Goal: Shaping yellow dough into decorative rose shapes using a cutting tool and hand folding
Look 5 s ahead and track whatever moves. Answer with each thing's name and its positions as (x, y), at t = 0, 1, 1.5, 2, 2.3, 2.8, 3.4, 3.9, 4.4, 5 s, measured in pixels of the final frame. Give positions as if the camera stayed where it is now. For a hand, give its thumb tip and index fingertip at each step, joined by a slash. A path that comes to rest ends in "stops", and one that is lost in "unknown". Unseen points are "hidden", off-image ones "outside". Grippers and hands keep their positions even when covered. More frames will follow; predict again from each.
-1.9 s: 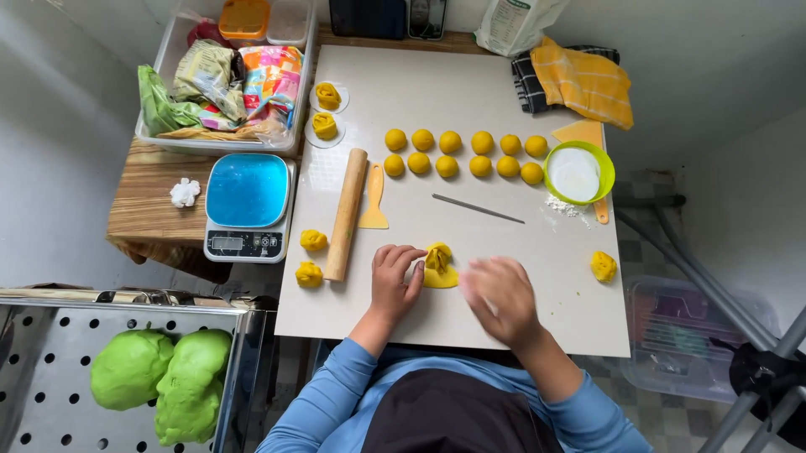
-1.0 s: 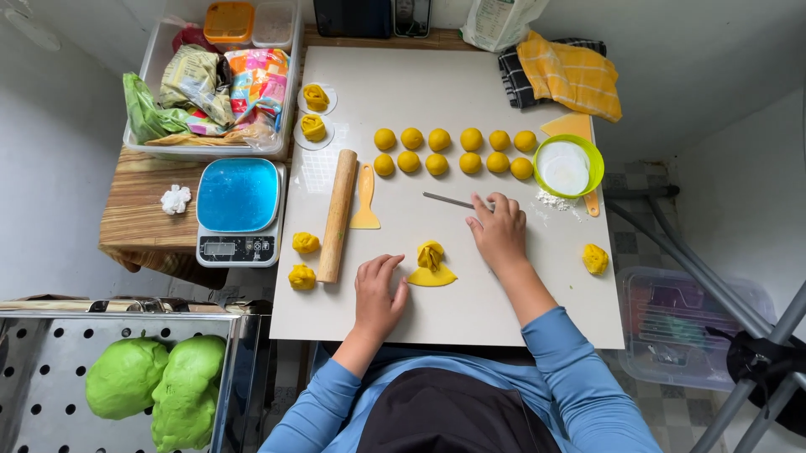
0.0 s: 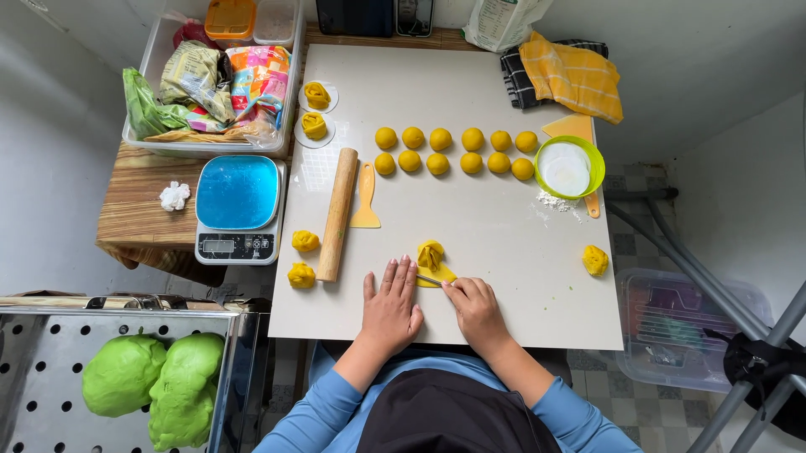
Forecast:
thin metal stick tool: (440, 283) (446, 270) (462, 272) (461, 279) (462, 285) (484, 234) (494, 226) stops
left hand: (416, 310)/(415, 265) (445, 317)/(417, 272) (438, 325)/(423, 283) (438, 336)/(426, 295) (434, 337)/(427, 302) (409, 298)/(406, 279) (411, 290)/(413, 279) (434, 296)/(430, 286) (440, 281)/(436, 283) (424, 278)/(423, 278)
right hand: (453, 293)/(443, 288) (459, 267)/(455, 271) (468, 284)/(456, 274) (465, 292)/(455, 282) (466, 289)/(456, 286) (500, 242)/(491, 236) (452, 289)/(453, 287) (445, 280)/(455, 280) (446, 281)/(450, 278) (439, 282)/(443, 270)

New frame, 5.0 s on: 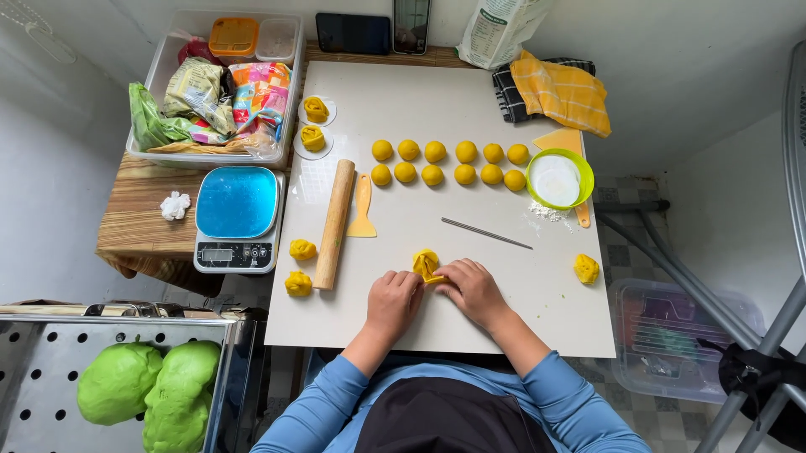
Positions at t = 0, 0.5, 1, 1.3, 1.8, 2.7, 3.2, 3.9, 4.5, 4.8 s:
left hand: (420, 286)/(418, 285) (413, 279)/(410, 277) (420, 275)/(408, 261) (424, 278)/(418, 250) (431, 277)/(422, 252) (431, 278)/(426, 251) (406, 279)/(407, 267) (406, 267)/(407, 264) stops
right hand: (434, 289)/(438, 277) (441, 269)/(443, 269) (438, 265)/(444, 262) (438, 273)/(443, 264) (440, 261)/(443, 261) stops

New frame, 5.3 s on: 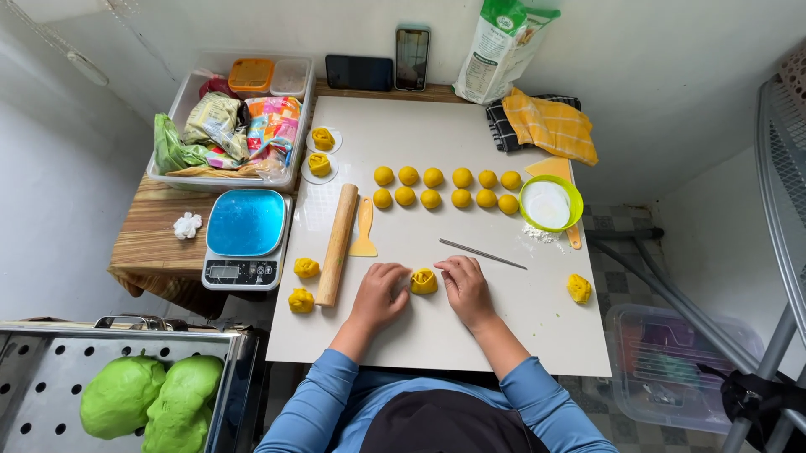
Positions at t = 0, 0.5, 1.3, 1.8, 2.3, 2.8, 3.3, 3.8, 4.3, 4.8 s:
left hand: (407, 289)/(411, 274) (416, 298)/(421, 279) (417, 302)/(421, 290) (418, 303)/(421, 289) (415, 296)/(413, 275) (417, 302)/(411, 265) stops
right hand: (441, 272)/(435, 269) (437, 283)/(425, 280) (441, 281)/(432, 285) (440, 280)/(435, 286) (449, 277)/(438, 280) (454, 283)/(434, 273) (527, 223)/(528, 211) (540, 216)/(556, 193) (558, 204)/(560, 201) (568, 196)/(571, 194)

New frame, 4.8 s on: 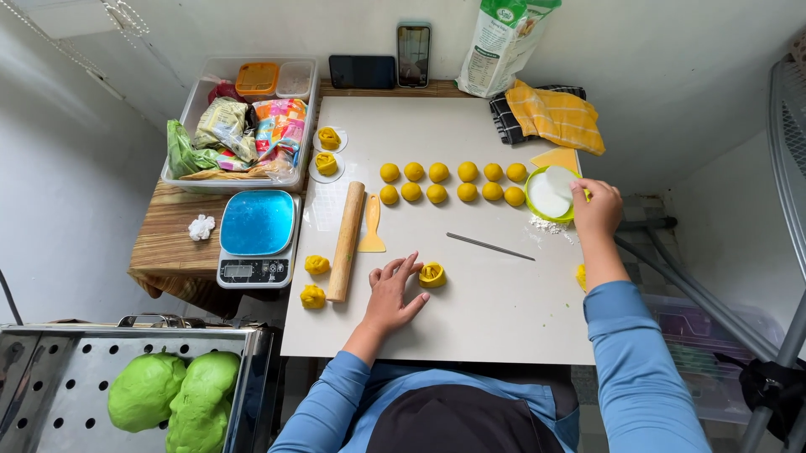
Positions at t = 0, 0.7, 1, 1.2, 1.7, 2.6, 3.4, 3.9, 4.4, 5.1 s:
yellow dough rose: (431, 274) (431, 274) (430, 274) (430, 274) (430, 274) (426, 267) (422, 267) (418, 265) (416, 264) (388, 306)
round white paper liner: (563, 182) (464, 269) (462, 267) (461, 266) (461, 266) (428, 270) (423, 269) (420, 268) (418, 268) (390, 308)
left hand: (426, 295)/(417, 251) (434, 291)/(422, 239) (434, 291)/(427, 238) (434, 289)/(428, 239) (432, 286)/(428, 251) (431, 278)/(416, 236) (425, 283)/(408, 230) (419, 278)/(402, 232) (418, 278)/(400, 232) (392, 318)/(377, 276)
right hand: (574, 185)/(577, 183) (471, 268)/(477, 246) (471, 264)/(476, 250) (474, 262)/(476, 253) (472, 269)/(477, 258) (448, 270)/(442, 259) (449, 270)/(440, 267) stops

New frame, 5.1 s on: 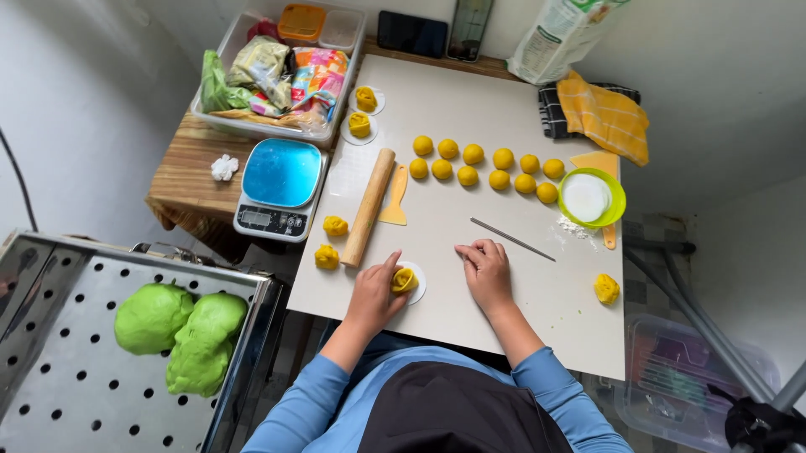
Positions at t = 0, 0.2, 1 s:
yellow dough rose: (403, 281) (371, 291) (343, 292)
round white paper liner: (405, 283) (373, 293) (343, 294)
left hand: (405, 293)/(398, 249) (375, 305)/(363, 264) (337, 309)/(296, 290)

